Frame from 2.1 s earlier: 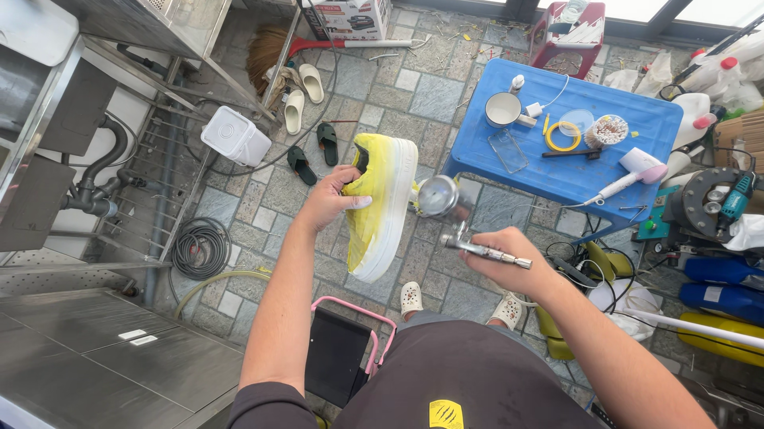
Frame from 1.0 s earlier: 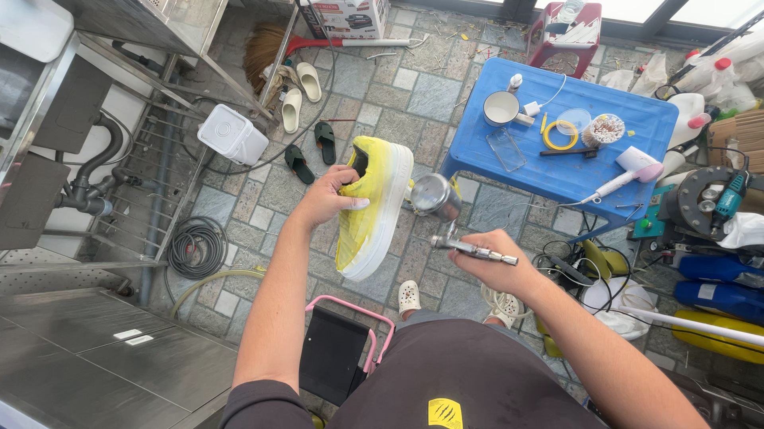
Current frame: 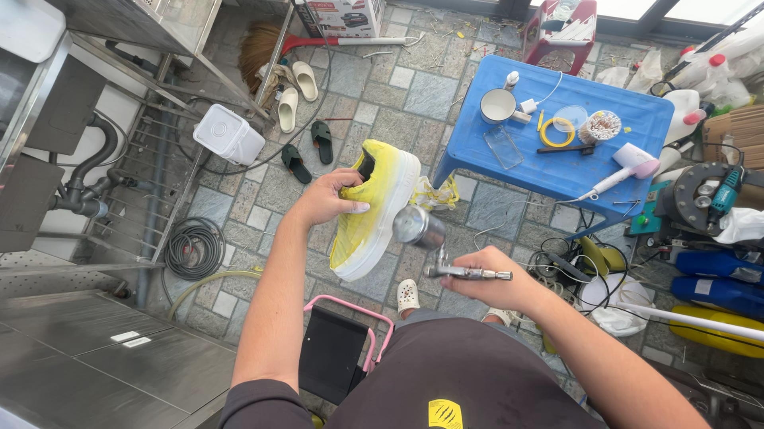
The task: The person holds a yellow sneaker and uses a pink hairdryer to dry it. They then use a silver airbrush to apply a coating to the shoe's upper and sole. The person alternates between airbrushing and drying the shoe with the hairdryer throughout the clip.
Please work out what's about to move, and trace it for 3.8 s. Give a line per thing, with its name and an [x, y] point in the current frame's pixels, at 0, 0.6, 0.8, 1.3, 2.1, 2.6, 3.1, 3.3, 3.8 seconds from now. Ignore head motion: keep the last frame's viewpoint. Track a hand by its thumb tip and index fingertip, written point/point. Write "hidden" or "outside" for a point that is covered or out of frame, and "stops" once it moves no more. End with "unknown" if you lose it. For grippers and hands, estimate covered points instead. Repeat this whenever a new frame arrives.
yellow sneaker with white sole: [376, 209] [375, 211] [371, 207] [360, 199] [365, 200] [363, 201] [371, 201] [389, 198] [406, 212]
silver airbrush with paint cup: [439, 256] [480, 203] [462, 227] [446, 248] [464, 237] [447, 264] [478, 209] [516, 181] [497, 180]
left hand: [366, 211]/[362, 193] [367, 220]/[363, 200] [366, 209]/[361, 191] [356, 184]/[352, 179] [364, 185]/[360, 181] [360, 184]/[356, 179] [365, 198]/[358, 183] [370, 217]/[370, 195] [384, 230]/[386, 194]
right hand: [446, 282]/[454, 286] [470, 221]/[483, 229] [457, 254]/[468, 263] [444, 273]/[458, 274] [454, 254]/[472, 257] [445, 290]/[466, 297] [459, 228]/[468, 231] [487, 192]/[480, 183] [477, 182]/[459, 179]

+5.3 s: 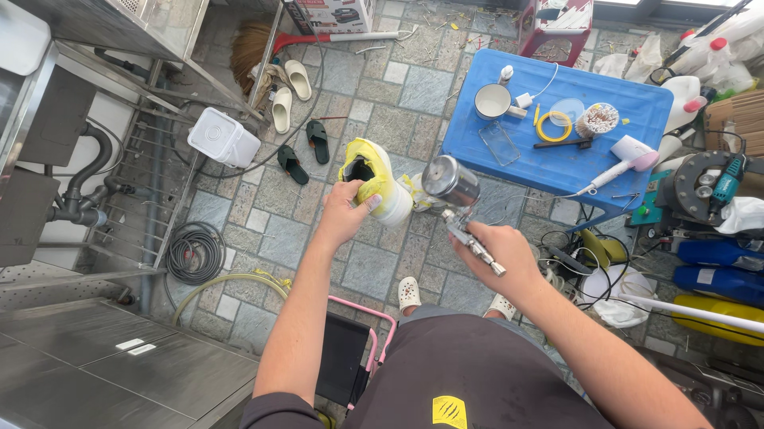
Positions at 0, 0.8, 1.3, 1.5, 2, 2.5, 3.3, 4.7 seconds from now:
yellow sneaker with white sole: [376, 181] [374, 199] [371, 196] [367, 210] [346, 210] [329, 209] [333, 217] [358, 206]
silver airbrush with paint cup: [460, 217] [465, 213] [439, 243] [450, 238] [458, 201] [436, 224] [434, 221] [430, 252]
left hand: [379, 201]/[370, 188] [378, 201]/[370, 195] [366, 182]/[360, 186] [364, 182]/[358, 195] [373, 179]/[362, 192] [363, 164]/[350, 179] [363, 165]/[350, 184] [355, 158]/[345, 184]
right hand: [451, 239]/[466, 245] [458, 236]/[470, 237] [442, 272]/[456, 270] [446, 271]/[463, 280] [443, 220]/[453, 223] [431, 255]/[441, 266] [426, 245]/[442, 253] [428, 282]/[444, 287]

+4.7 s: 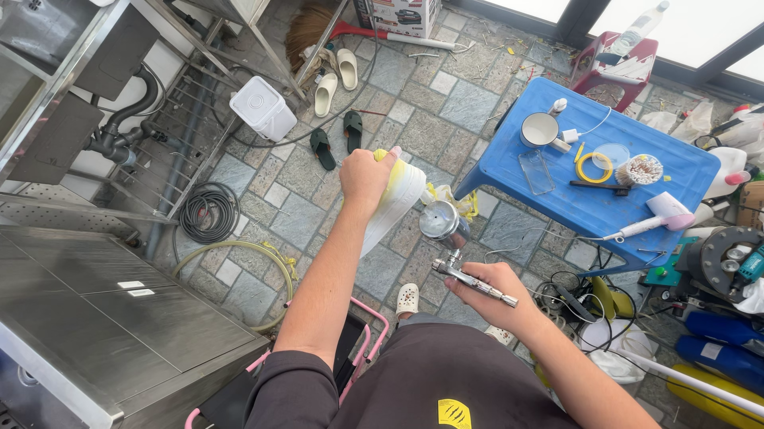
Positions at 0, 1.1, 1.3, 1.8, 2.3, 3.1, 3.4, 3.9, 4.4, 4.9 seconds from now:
yellow sneaker with white sole: [392, 197] [408, 176] [408, 177] [410, 174] [413, 168] [410, 179] [404, 175] [408, 198] [428, 213] [378, 261]
silver airbrush with paint cup: [456, 255] [484, 234] [475, 242] [506, 217] [480, 243] [497, 220] [468, 247] [522, 220] [527, 206] [544, 226]
left hand: [400, 149]/[383, 173] [406, 187]/[405, 175] [407, 187]/[404, 175] [406, 191]/[403, 171] [397, 194]/[402, 173] [371, 206]/[383, 185] [372, 201]/[383, 180] [370, 218]/[384, 197] [392, 223]/[402, 208] [371, 248]/[376, 249]
right hand: [448, 283]/[463, 293] [470, 258]/[484, 274] [464, 274]/[475, 289] [486, 238]/[497, 250] [468, 273]/[483, 288] [480, 243]/[486, 255] [457, 280]/[473, 297] [497, 235]/[494, 235] [501, 219]/[500, 216] [522, 245]/[519, 245]

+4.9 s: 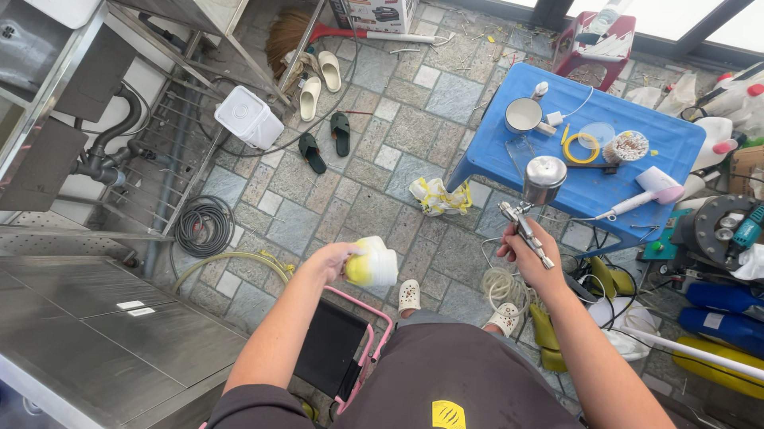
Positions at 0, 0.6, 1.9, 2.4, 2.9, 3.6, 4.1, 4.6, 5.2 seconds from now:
yellow sneaker with white sole: [371, 262] [367, 235] [384, 209] stops
silver airbrush with paint cup: [530, 214] [492, 233] [503, 200] [494, 211] [504, 199] [522, 214] [515, 221] [515, 201] [509, 223]
left hand: [362, 249]/[368, 251] [360, 249]/[362, 241] [361, 239]/[357, 226] [357, 237]/[353, 224] [360, 235]/[355, 221] [344, 229]/[348, 219] [342, 229]/[345, 219] [346, 232]/[348, 221] [341, 227]/[348, 216]
right hand: [510, 235]/[507, 235] [486, 261]/[485, 259] [491, 226]/[498, 232] [484, 239]/[493, 248] [495, 229]/[500, 234] [520, 240]/[526, 241] [516, 250]/[516, 250] [511, 228]/[522, 231] [511, 252]/[515, 252]

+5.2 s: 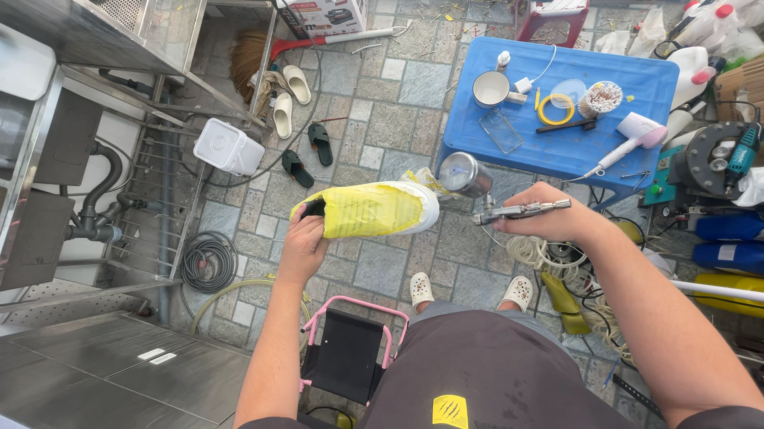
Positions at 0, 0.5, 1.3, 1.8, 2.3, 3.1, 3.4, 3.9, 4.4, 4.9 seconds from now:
yellow sneaker with white sole: [368, 211] [372, 213] [374, 200] [376, 188] [379, 190] [374, 195] [381, 210] [379, 210] [382, 218] [398, 221]
silver airbrush with paint cup: [489, 200] [492, 175] [482, 173] [447, 233] [454, 217] [444, 243] [451, 217] [448, 251] [448, 229] [473, 219]
left hand: [328, 235]/[333, 223] [330, 237]/[334, 226] [356, 224]/[352, 217] [359, 206]/[355, 210] [362, 206]/[364, 209] [366, 206]/[368, 207] [383, 225]/[379, 208] [383, 237]/[374, 203] [376, 252]/[375, 212] [395, 245]/[389, 212]
right hand: [496, 229]/[501, 228] [488, 202]/[499, 203] [468, 191]/[486, 197] [445, 262]/[460, 270] [459, 244]/[471, 239] [448, 272]/[461, 272] [446, 243]/[454, 240] [444, 277]/[458, 283] [448, 256]/[462, 262] [478, 246]/[491, 250]

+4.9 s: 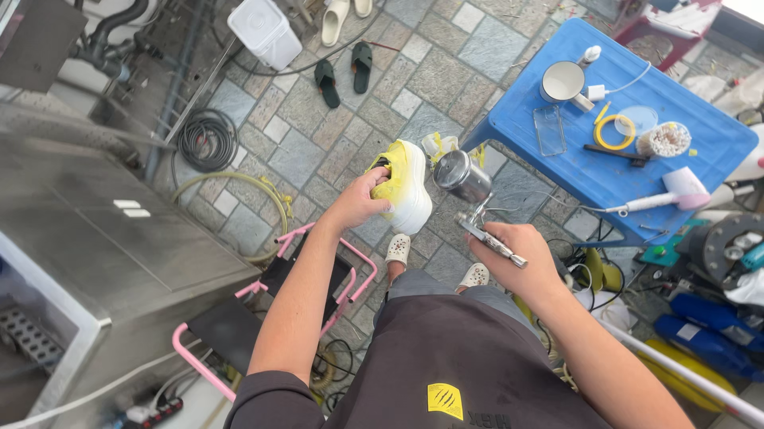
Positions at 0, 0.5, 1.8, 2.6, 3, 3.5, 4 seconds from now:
yellow sneaker with white sole: [402, 185] [435, 212] [402, 191] [404, 167] [419, 185] [387, 168] [351, 170]
silver airbrush with paint cup: [476, 212] [557, 219] [473, 219] [502, 221] [544, 172] [546, 194] [491, 200]
left hand: [390, 207]/[397, 172] [433, 197]/[418, 161] [397, 129]/[372, 138] [401, 147]/[374, 134] [405, 179]/[396, 158] [385, 171]/[367, 163] [350, 155]/[325, 130]
right hand: [469, 239]/[480, 249] [537, 241]/[553, 237] [477, 245]/[491, 249] [484, 235]/[491, 232] [516, 181]/[504, 163] [514, 202]/[510, 190] [475, 219]/[487, 211]

